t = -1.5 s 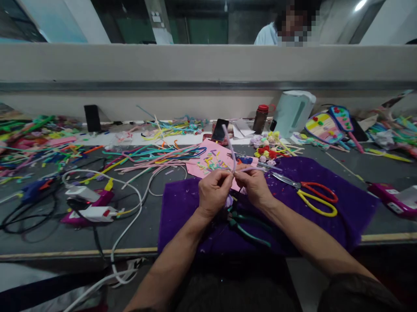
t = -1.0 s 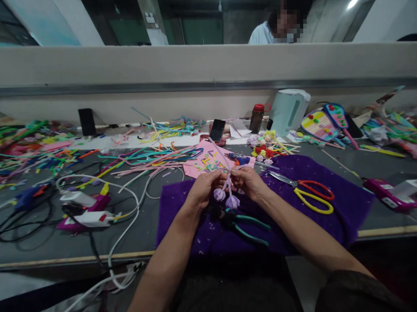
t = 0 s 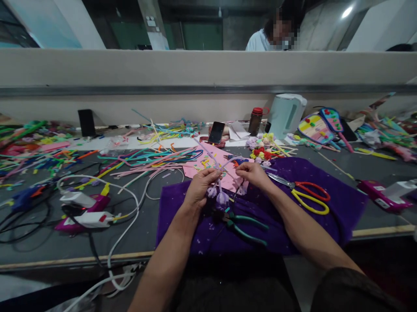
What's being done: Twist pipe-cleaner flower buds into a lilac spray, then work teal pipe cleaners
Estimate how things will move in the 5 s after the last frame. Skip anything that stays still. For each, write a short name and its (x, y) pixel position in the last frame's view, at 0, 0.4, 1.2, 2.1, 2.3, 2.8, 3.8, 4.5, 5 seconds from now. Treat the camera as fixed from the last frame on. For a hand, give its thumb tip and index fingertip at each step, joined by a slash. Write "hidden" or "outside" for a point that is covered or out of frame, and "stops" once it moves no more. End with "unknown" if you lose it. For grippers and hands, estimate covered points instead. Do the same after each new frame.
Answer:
single lilac pipe-cleaner bud on a stem: (241, 187) (241, 191) (241, 174) hidden hidden hidden hidden hidden hidden
left hand: (222, 173)/(221, 175) (221, 172)/(220, 174) (224, 175)/(224, 177) (228, 178)/(228, 181) (227, 176)/(226, 184) (226, 175)/(223, 185) (227, 178)/(225, 184) (229, 179)/(226, 182) (223, 176)/(221, 177)
right hand: (236, 174)/(236, 175) (235, 184)/(237, 184) (242, 163)/(243, 165) (231, 178)/(227, 176) (230, 178)/(225, 176) (230, 179)/(225, 177) (230, 180)/(226, 179) (232, 180)/(228, 181) (233, 175)/(230, 177)

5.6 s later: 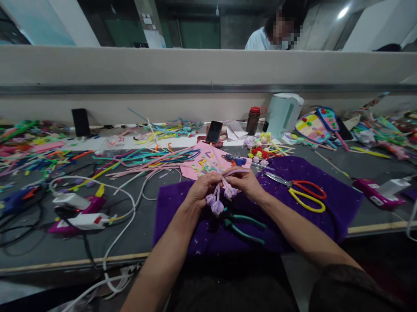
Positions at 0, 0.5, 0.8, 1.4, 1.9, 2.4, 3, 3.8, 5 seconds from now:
left hand: (223, 179)/(221, 181) (224, 182)/(222, 183) (224, 182)/(223, 184) (224, 183)/(223, 187) (225, 185)/(223, 190) (226, 185)/(223, 191) (227, 183)/(223, 190) (229, 187)/(228, 191) (221, 177)/(219, 182)
right hand: (227, 180)/(224, 176) (227, 180)/(226, 179) (227, 180)/(226, 179) (229, 183)/(226, 178) (230, 184)/(226, 181) (229, 185)/(225, 184) (230, 185)/(225, 180) (231, 184)/(231, 186) (249, 159)/(246, 157)

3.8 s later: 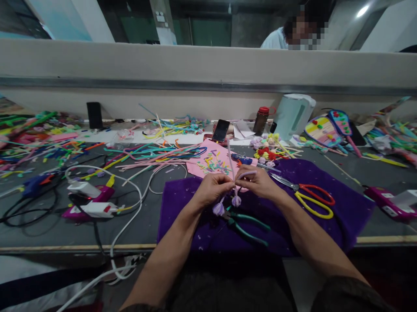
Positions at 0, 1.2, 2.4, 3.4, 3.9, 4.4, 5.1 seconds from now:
lilac pipe-cleaner flower spray: (230, 190) (223, 183) (231, 186) (228, 184) (228, 184) (228, 184) (223, 188)
left hand: (235, 185)/(233, 189) (227, 175)/(225, 179) (236, 183)/(233, 184) (230, 177)/(229, 178) (231, 176)/(228, 176) (231, 175)/(229, 175) (230, 175)/(225, 177)
right hand: (237, 183)/(237, 185) (257, 159)/(253, 157) (237, 181)/(240, 185) (236, 179)/(233, 179) (236, 179)/(234, 178) (233, 181)/(235, 183) (235, 188)/(229, 182)

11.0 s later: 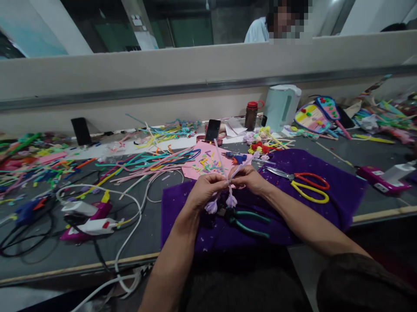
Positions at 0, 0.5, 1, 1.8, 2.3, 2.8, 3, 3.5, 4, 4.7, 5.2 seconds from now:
lilac pipe-cleaner flower spray: (227, 187) (229, 175) (225, 184) (224, 187) (229, 181) (226, 184) (225, 185) (228, 182) (230, 184) (227, 181) (226, 178)
left hand: (230, 183)/(228, 186) (225, 181)/(226, 182) (228, 180)/(225, 187) (229, 183)/(226, 188) (228, 182)/(227, 184) (227, 181)/(227, 186) (229, 181)/(227, 189) (229, 183)/(227, 191) (227, 181)/(232, 189) (228, 182)/(228, 184) (225, 178)/(227, 177)
right hand: (232, 183)/(232, 181) (229, 178)/(235, 180) (231, 180)/(226, 170) (230, 180)/(231, 181) (229, 177)/(236, 180) (232, 180)/(227, 173) (232, 179)/(231, 179) (229, 179)/(236, 181) (235, 178)/(235, 178) (229, 179)/(231, 179) (228, 175)/(227, 171)

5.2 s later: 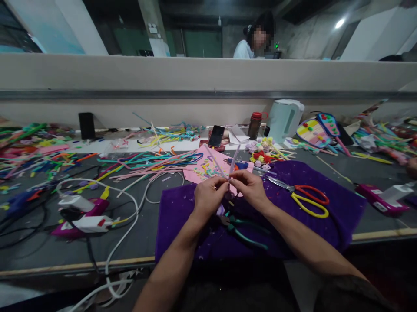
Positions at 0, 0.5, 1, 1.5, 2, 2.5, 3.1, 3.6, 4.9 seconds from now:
lilac pipe-cleaner flower spray: (228, 184) (229, 186) (229, 189) (241, 163) (227, 179) (228, 178) stops
left hand: (227, 184)/(229, 183) (230, 189)/(232, 188) (229, 187)/(227, 190) (234, 200)/(235, 197) (225, 178)/(227, 179) (229, 182)/(228, 185) (230, 181)/(228, 184) (232, 182)/(230, 184) (232, 183)/(228, 181)
right hand: (232, 182)/(230, 177) (231, 184)/(229, 184) (235, 185)/(229, 183) (244, 170)/(244, 171) (233, 184)/(230, 184) (233, 180)/(231, 182) (232, 181)/(231, 179) (232, 179)/(233, 179) (235, 181)/(233, 182)

